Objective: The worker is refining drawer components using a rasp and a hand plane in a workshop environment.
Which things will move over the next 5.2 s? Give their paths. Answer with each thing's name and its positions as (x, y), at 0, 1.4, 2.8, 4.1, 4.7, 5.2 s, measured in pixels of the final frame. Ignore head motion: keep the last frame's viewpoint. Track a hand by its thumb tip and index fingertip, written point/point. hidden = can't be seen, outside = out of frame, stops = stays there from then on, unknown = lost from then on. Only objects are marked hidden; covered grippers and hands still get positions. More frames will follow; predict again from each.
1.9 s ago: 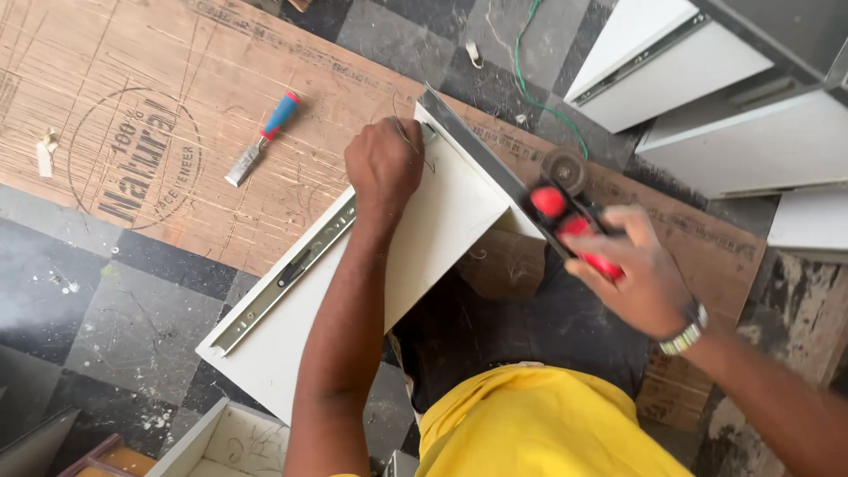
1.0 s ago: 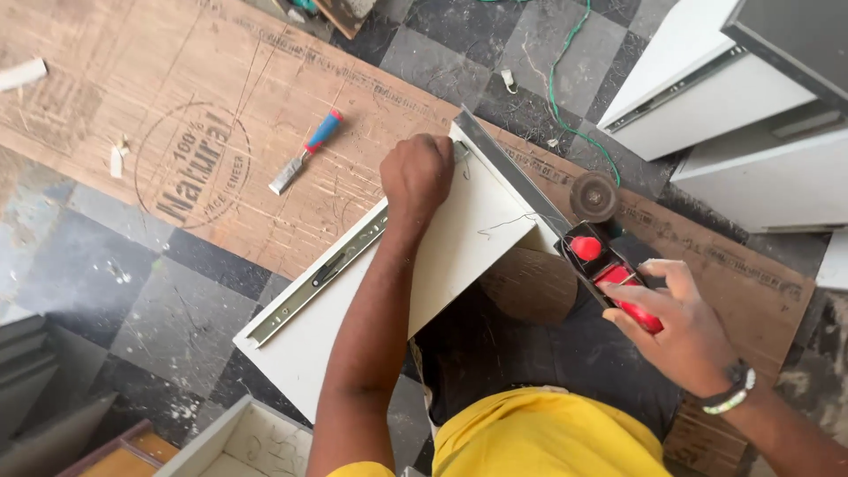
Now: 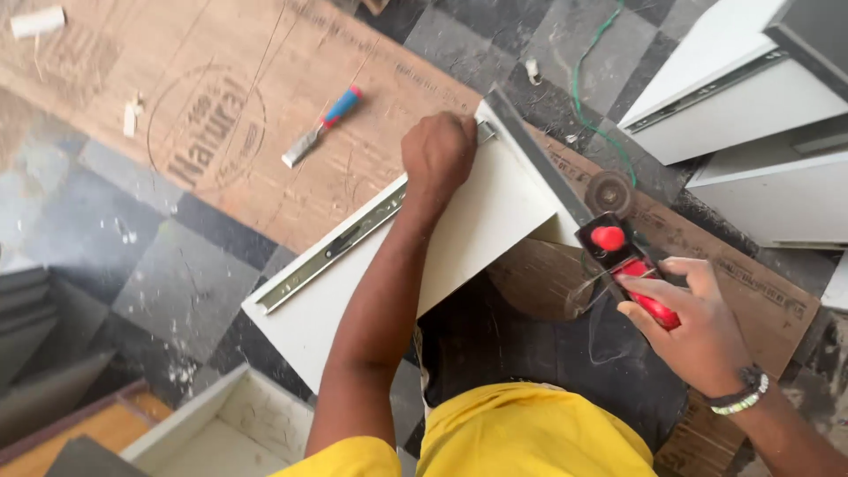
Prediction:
black hand plane with red knob and handle: (627, 265) (558, 156) (452, 28) (600, 215) (477, 50) (626, 238)
left hand: (468, 119)/(459, 143) (462, 107)/(454, 138) (452, 109)/(441, 131) (449, 94)/(446, 111) (464, 107)/(446, 127) (454, 101)/(444, 122)
right hand: (619, 308)/(621, 274) (560, 205)/(564, 173) (453, 74)/(460, 49) (593, 253)/(593, 218) (477, 99)/(478, 69) (615, 282)/(615, 248)

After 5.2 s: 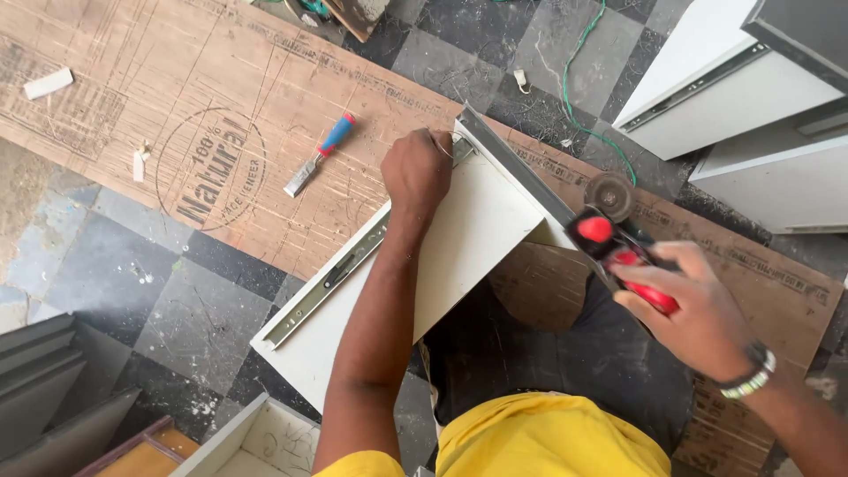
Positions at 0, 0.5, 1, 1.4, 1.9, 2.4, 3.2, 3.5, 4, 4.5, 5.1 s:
black hand plane with red knob and handle: (619, 256) (453, 90) (599, 240) (488, 113) (547, 185) (494, 117) (564, 194) (449, 72) (595, 237) (448, 77) (557, 197)
right hand: (612, 299)/(609, 265) (452, 131)/(454, 106) (596, 278)/(592, 243) (492, 157)/(491, 124) (549, 220)/(547, 187) (498, 163)/(498, 132) (568, 241)/(570, 208) (449, 119)/(452, 92) (593, 278)/(594, 244) (447, 125)/(452, 98) (560, 239)/(565, 211)

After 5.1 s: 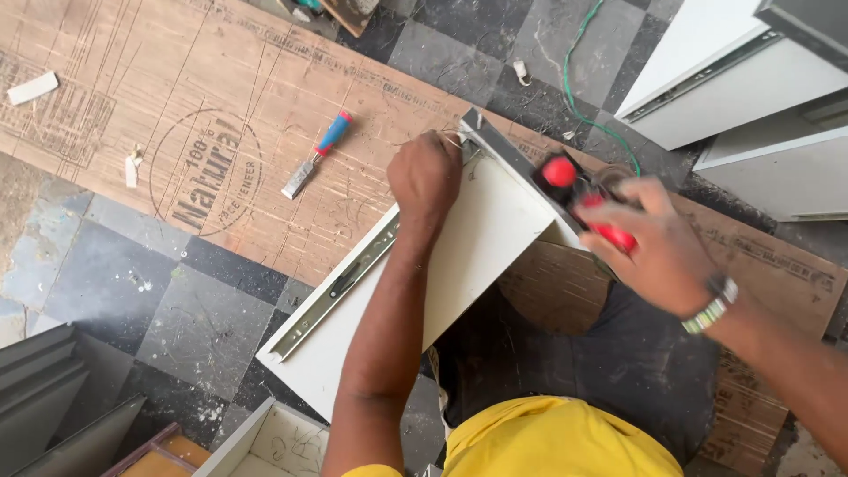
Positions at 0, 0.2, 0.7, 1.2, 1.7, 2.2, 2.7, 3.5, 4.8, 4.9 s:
black hand plane with red knob and handle: (582, 201) (498, 113) (543, 179) (438, 51) (596, 220) (486, 131) (455, 78) (485, 104) (485, 64) (560, 91)
left hand: (453, 132)/(443, 154) (451, 133)/(443, 153) (448, 128)/(437, 150) (450, 129)/(436, 149) (453, 131)/(444, 151) (452, 127)/(438, 152) (440, 126)/(438, 149) (432, 123)/(428, 147) (433, 120)/(426, 143) (433, 118)/(425, 139)
right hand: (587, 245)/(591, 215) (501, 161)/(502, 131) (546, 220)/(545, 186) (450, 100)/(449, 70) (592, 252)/(589, 218) (495, 171)/(491, 137) (463, 125)/(465, 96) (485, 154)/(490, 127) (493, 116)/(495, 84) (554, 143)/(555, 115)

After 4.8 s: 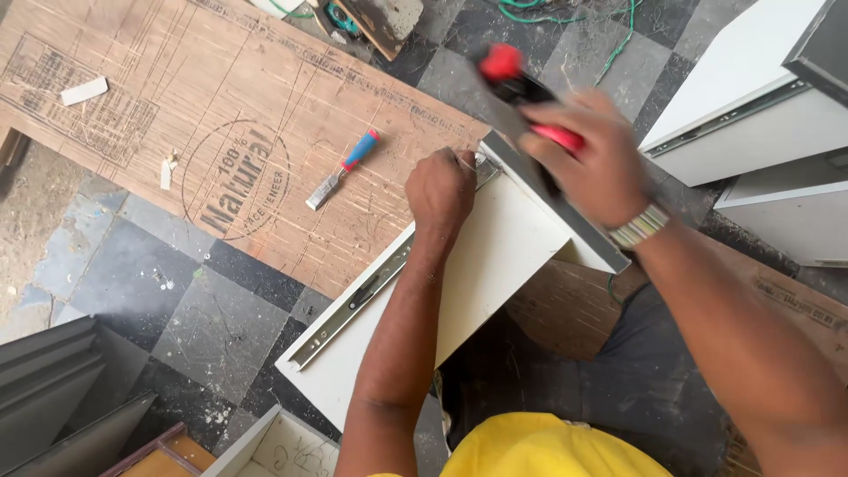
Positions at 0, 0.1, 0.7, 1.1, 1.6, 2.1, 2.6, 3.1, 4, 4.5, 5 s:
black hand plane with red knob and handle: (525, 106) (596, 137) (680, 260) (690, 249) (692, 250) (686, 265) (708, 260) (724, 254) (729, 263) (667, 279) (550, 163)
left hand: (467, 151)/(457, 172) (468, 150)/(457, 168) (454, 143)/(456, 132) (533, 220)/(533, 186) (410, 208)/(415, 205) (519, 321)/(529, 283) (634, 285)/(625, 260) (637, 280)/(626, 271) (595, 262)/(585, 254) (480, 174)/(454, 202) (470, 177)/(457, 196)
right hand: (529, 155)/(533, 125) (588, 185)/(590, 157) (712, 266)/(670, 248) (718, 248)/(681, 232) (722, 250)/(688, 232) (720, 268)/(670, 246) (743, 268)/(692, 243) (758, 264)/(710, 244) (766, 273)/(728, 246) (681, 330)/(675, 288) (558, 204)/(554, 180)

